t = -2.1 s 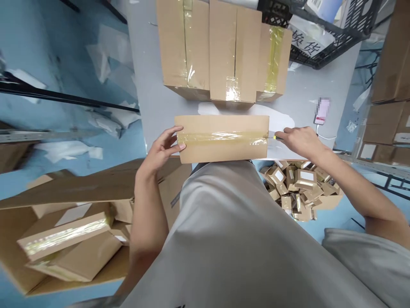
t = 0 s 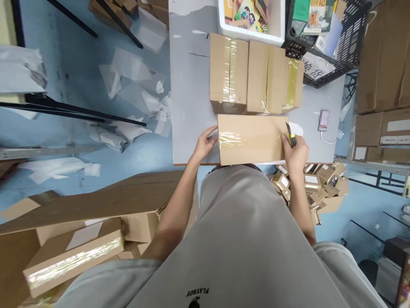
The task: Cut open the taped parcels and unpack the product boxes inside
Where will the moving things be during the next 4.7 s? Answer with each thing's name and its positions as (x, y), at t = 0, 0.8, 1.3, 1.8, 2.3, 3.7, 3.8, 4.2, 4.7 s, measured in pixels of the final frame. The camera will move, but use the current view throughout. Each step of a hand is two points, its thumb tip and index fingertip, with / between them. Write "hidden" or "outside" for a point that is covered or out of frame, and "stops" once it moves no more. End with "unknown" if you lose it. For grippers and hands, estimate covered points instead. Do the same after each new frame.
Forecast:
black and yellow utility knife: (291, 136) (225, 151) (223, 149) (298, 146) (291, 154) (284, 153) (285, 154) (304, 143) (297, 136)
left hand: (219, 136)/(219, 126) (226, 128)/(227, 119) (227, 130)/(227, 122) (224, 127)/(223, 119) (243, 130)/(239, 117) (279, 147)/(281, 139) (278, 147)/(282, 138) (263, 136)/(260, 124) (215, 145)/(206, 141)
right hand: (284, 135)/(287, 138) (224, 159)/(226, 146) (224, 162)/(230, 150) (285, 154)/(286, 153) (288, 158)/(285, 153) (285, 164)/(285, 151) (287, 166)/(285, 154) (300, 150)/(304, 143) (285, 138)/(283, 135)

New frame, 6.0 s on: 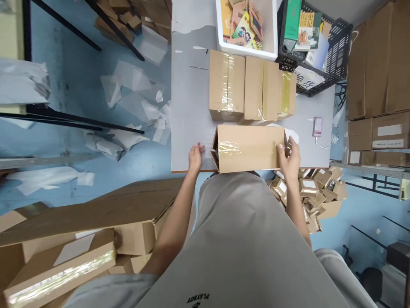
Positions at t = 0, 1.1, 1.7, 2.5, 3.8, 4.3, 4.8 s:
long taped cardboard box: (250, 149) (275, 149) (284, 147) (276, 145) (290, 156) stops
white packing wrap: hidden hidden (261, 145) (261, 145) (258, 145) (258, 148) (277, 151)
left hand: (194, 142)/(201, 143) (244, 152)/(233, 142) (245, 160)/(230, 144) (251, 174)/(225, 147) (263, 154)/(262, 142) (261, 147)/(257, 144) unknown
right hand: (282, 146)/(289, 136) (291, 143)/(287, 140) (300, 140)/(294, 132) (299, 112)/(299, 124) (274, 159)/(271, 151) (273, 154)/(272, 149) (283, 148)/(277, 144)

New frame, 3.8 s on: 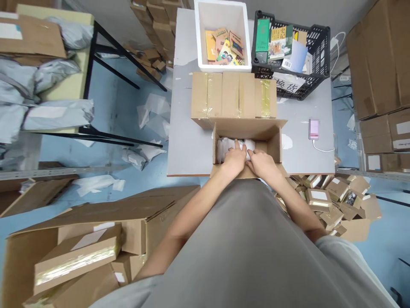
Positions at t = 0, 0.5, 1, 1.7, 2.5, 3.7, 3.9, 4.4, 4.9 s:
green product box with pink bottle picture: hidden (246, 151) (246, 151) (237, 150) (238, 144) (241, 145) (240, 136) (235, 144) (230, 142)
white packing wrap: (234, 149) (238, 152) (251, 153) (263, 149) (259, 148) stops
right hand: (249, 162)/(248, 154) (251, 157)/(254, 152) (261, 151)/(258, 147) (245, 152)/(244, 143) (247, 153)/(245, 139) (245, 156)/(257, 128) (242, 157)/(254, 137) (243, 160)/(239, 168) (240, 161)/(240, 152)

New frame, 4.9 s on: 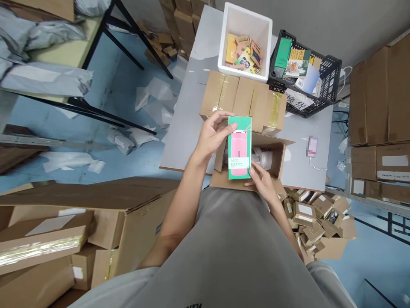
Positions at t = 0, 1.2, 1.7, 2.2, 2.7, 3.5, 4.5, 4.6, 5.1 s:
green product box with pink bottle picture: (240, 148) (240, 144) (245, 140) (245, 142) (245, 140) (250, 140) (242, 145) (245, 141) (252, 135)
left hand: (238, 125)/(231, 118) (224, 123)/(224, 117) (231, 124)/(227, 111) (234, 130)/(235, 116) (241, 131)/(228, 109) (240, 129)/(240, 120) (247, 127)/(245, 107) (252, 114)/(248, 113) (252, 115)/(252, 110)
right hand: (247, 169)/(245, 159) (258, 163)/(252, 155) (249, 167)/(257, 150) (258, 166)/(252, 162) (244, 168)/(261, 148) (255, 167)/(254, 154) (243, 169)/(245, 152) (250, 161)/(244, 158) (255, 144)/(247, 145)

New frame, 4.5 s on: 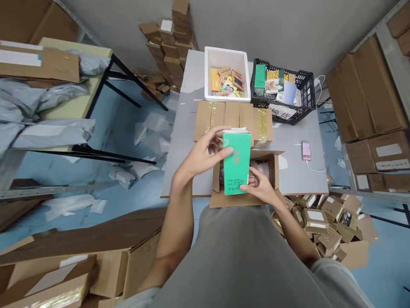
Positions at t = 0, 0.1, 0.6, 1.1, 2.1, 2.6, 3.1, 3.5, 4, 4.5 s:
long taped cardboard box: (250, 177) (250, 177) (250, 177) (250, 177) (250, 177) (250, 177) (242, 186) (278, 215) (360, 257) (344, 210)
green product box with pink bottle picture: (236, 162) (239, 157) (245, 150) (247, 116) (271, 79) stops
white packing wrap: (259, 169) (259, 169) (259, 169) (259, 169) (259, 169) (259, 169) (258, 172) (340, 210) outside hidden
left hand: (234, 148)/(231, 130) (237, 135)/(236, 133) (238, 135)/(240, 129) (244, 126)/(241, 116) (264, 90)/(261, 88) (193, 166)/(194, 169) (211, 165)/(215, 171) (274, 177)/(270, 175) (375, 210)/(371, 207) (325, 200)/(325, 199)
right hand: (239, 186)/(239, 168) (242, 178)/(239, 175) (245, 162)/(240, 162) (250, 124)/(246, 120) (282, 91)/(281, 93) (279, 165)/(276, 168) (287, 181)/(279, 184) (340, 238)/(325, 229) unknown

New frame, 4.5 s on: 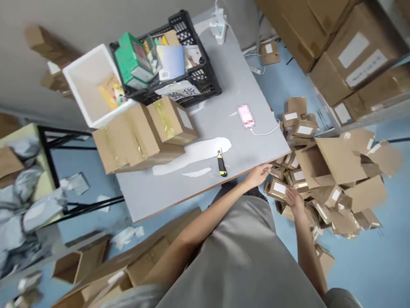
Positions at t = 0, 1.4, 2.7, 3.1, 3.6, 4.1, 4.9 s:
long taped cardboard box: (138, 137) (139, 136) (154, 186) (157, 190) (154, 191) (164, 187) (145, 198)
left hand: (271, 169)/(275, 167) (128, 175)/(133, 170) (138, 217)/(152, 213) (131, 214)/(140, 207) (136, 214)/(135, 206) unknown
right hand: (286, 178)/(282, 180) (156, 153)/(170, 146) (161, 161)/(168, 155) (184, 188)/(193, 181) (174, 194)/(182, 181) (181, 181)/(189, 174) (158, 199)/(169, 187)

